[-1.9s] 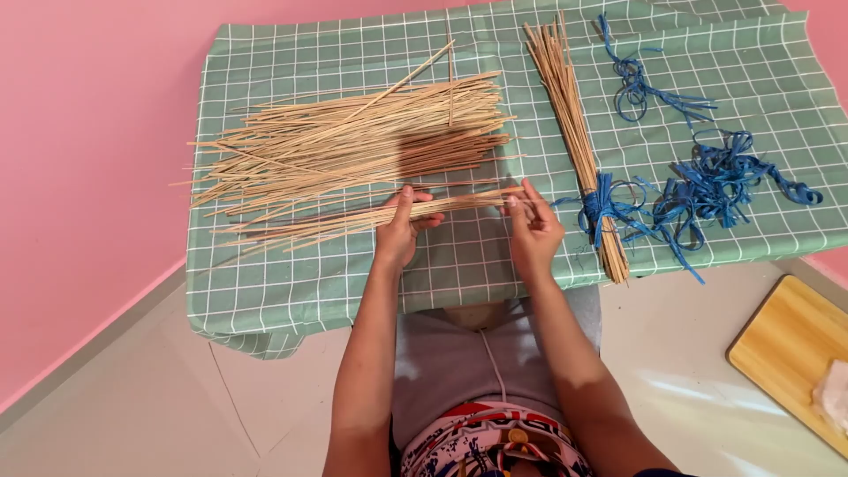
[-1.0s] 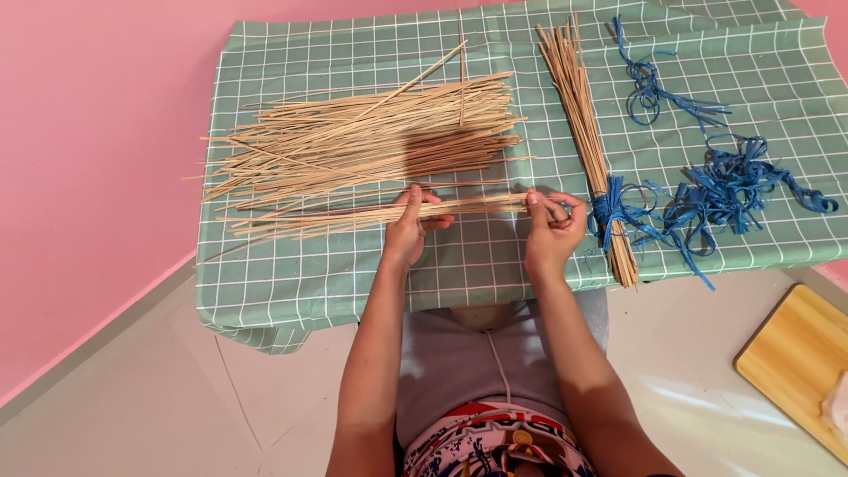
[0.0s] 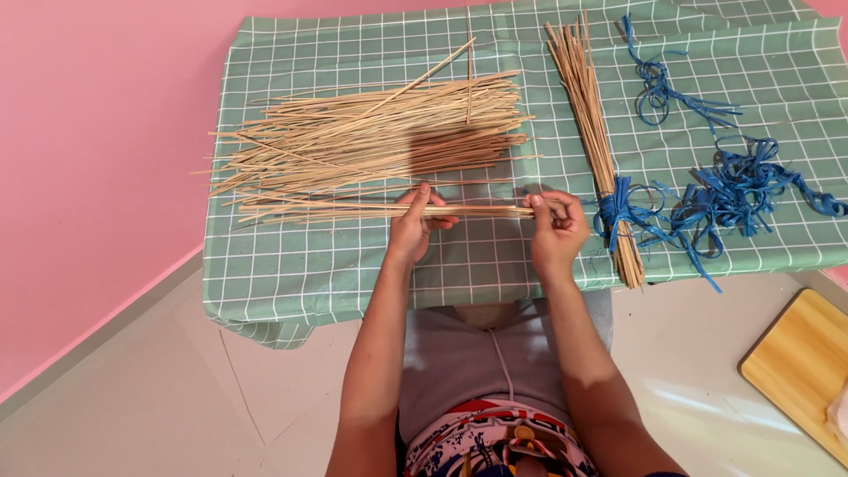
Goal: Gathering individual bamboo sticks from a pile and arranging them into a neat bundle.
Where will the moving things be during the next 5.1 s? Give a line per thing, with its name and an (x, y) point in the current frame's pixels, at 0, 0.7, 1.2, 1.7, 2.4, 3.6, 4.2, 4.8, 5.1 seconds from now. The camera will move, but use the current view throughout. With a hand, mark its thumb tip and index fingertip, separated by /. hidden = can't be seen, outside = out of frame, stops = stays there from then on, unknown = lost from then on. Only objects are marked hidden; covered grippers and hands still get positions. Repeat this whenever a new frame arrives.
thin bamboo stick: hidden hidden hidden (395, 98) (389, 203) hidden hidden hidden hidden
left hand: (423, 184)/(439, 203) (416, 184)/(434, 204) (418, 184)/(436, 203) (412, 179)/(438, 178) (426, 186)/(440, 179) (420, 181)/(441, 200) (408, 181)/(434, 201) stops
right hand: (534, 195)/(544, 195) (507, 143)/(498, 138) (498, 173)/(490, 173) (562, 154)/(553, 153) (523, 196)/(516, 190) (543, 195)/(557, 184) (526, 189)/(526, 176) (499, 169)/(499, 164) (496, 169)/(497, 165)

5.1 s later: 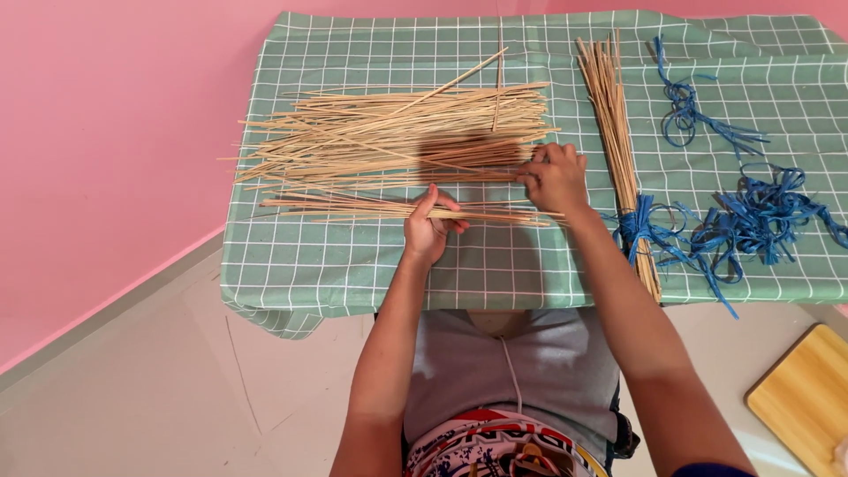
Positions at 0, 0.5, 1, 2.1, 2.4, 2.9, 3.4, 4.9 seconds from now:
thin bamboo stick: (398, 180) (445, 167) (428, 194) hidden hidden hidden hidden hidden
thin bamboo stick: hidden hidden hidden (425, 194) (408, 198) hidden hidden hidden
thin bamboo stick: hidden hidden hidden hidden hidden (409, 184) (409, 184) (409, 202)
left hand: (428, 184)/(455, 207) (433, 181)/(456, 175) (433, 184)/(456, 186) (441, 187)/(460, 177) (439, 185)/(461, 185) (433, 184)/(456, 191) stops
right hand: (518, 177)/(520, 173) (601, 144)/(602, 143) (553, 181)/(558, 172) (563, 189)/(560, 187) (541, 189)/(541, 173) (556, 179)/(550, 177) (515, 178)/(514, 174) (535, 205)/(572, 174)

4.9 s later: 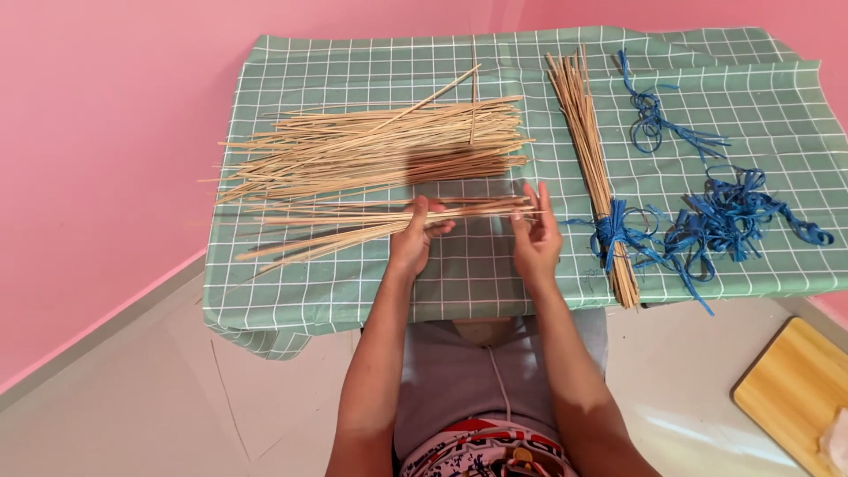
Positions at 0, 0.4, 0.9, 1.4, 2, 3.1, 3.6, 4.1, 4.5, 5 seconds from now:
left hand: (416, 196)/(437, 207) (426, 203)/(439, 205) (437, 206)/(452, 212) (424, 198)/(445, 213) (420, 198)/(441, 213) (416, 200)/(442, 194) (434, 206)/(442, 191) (415, 202)/(433, 200) (442, 212)/(453, 213) (425, 207)/(451, 215)
right hand: (515, 213)/(548, 182) (559, 213)/(545, 198) (551, 194)/(529, 181) (539, 194)/(538, 178) (502, 172)/(495, 163) (520, 214)/(511, 207) (527, 206)/(522, 202) (575, 197)/(568, 194) (573, 208)/(523, 178) (540, 205)/(528, 186)

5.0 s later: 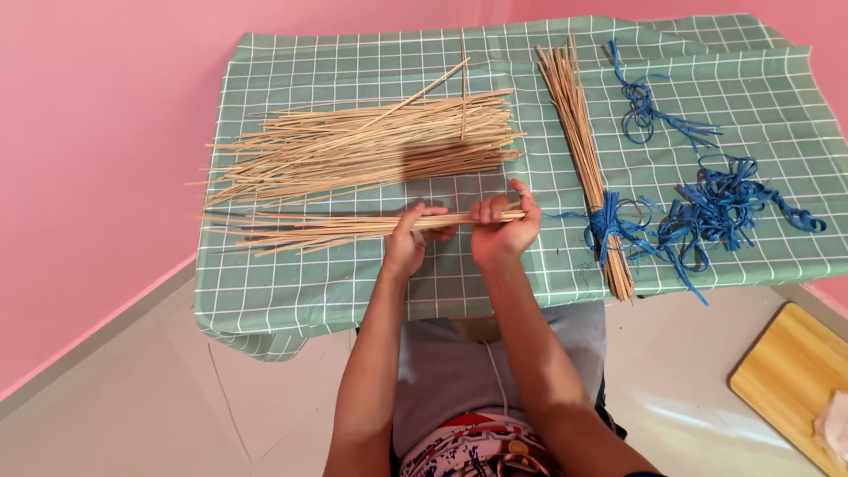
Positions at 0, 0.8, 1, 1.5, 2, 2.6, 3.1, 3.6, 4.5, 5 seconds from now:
thin bamboo stick: hidden hidden hidden (376, 174) (423, 163) (526, 95) (530, 113) (468, 138) (375, 218) hidden
left hand: (418, 204)/(444, 211) (407, 204)/(433, 210) (407, 206)/(434, 211) (408, 204)/(434, 209) (414, 203)/(437, 203) (429, 204)/(431, 183) (432, 207)/(431, 185) stops
right hand: (533, 199)/(520, 180) (517, 186)/(511, 167) (506, 167)/(497, 154) (490, 165)/(488, 158) (569, 139)/(570, 132) (534, 188)/(531, 185) (535, 198)/(533, 193) (512, 209)/(513, 204) (503, 206)/(495, 203) (501, 204)/(515, 188)

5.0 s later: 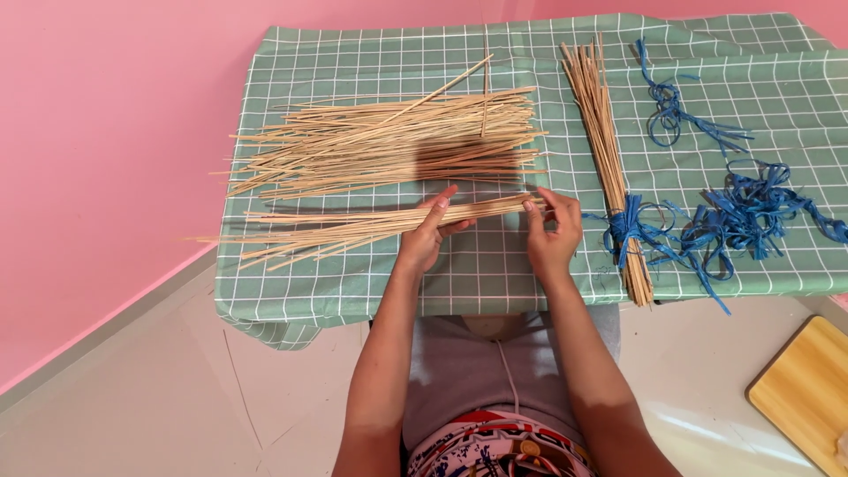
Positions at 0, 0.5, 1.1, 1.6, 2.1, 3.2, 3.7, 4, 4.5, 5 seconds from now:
thin bamboo stick: hidden hidden hidden (397, 181) (452, 165) (408, 204) hidden hidden hidden hidden
thin bamboo stick: hidden hidden hidden hidden hidden hidden hidden hidden (397, 162) (406, 182)
left hand: (442, 200)/(451, 185) (435, 197)/(450, 191) (432, 197)/(445, 203) (432, 198)/(442, 202) (432, 195)/(446, 197) (431, 193)/(431, 197) (430, 191)/(438, 197) (433, 191)/(444, 197) (433, 189)/(450, 193) (435, 190)/(448, 183)
right hand: (523, 201)/(538, 185) (536, 201)/(544, 199) (537, 178)/(536, 167) (538, 187)/(537, 173) (601, 137)/(603, 138) (554, 186)/(565, 184) (543, 160)/(537, 152) (514, 152)/(510, 130) (523, 142)/(520, 145) (539, 169)/(533, 168)

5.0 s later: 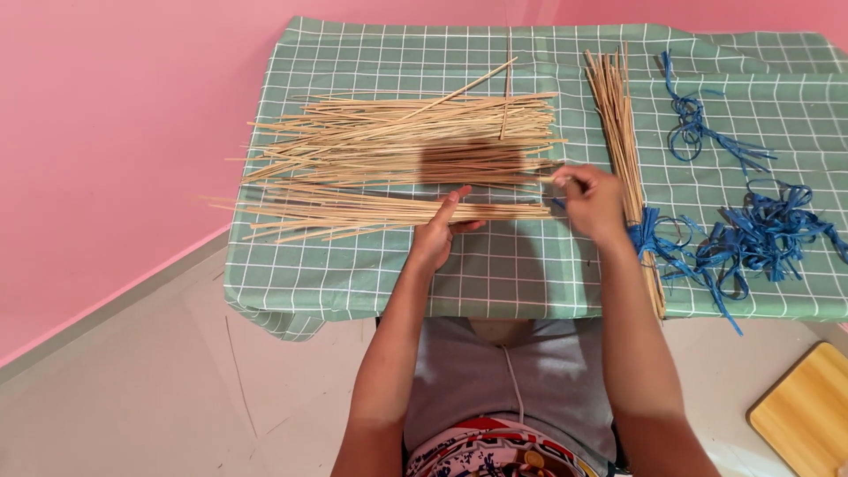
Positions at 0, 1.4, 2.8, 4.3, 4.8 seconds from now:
right hand: (559, 179)/(553, 177) (550, 226)/(602, 191) (552, 172)/(549, 169) (542, 209)/(593, 189) (545, 213)/(595, 189)

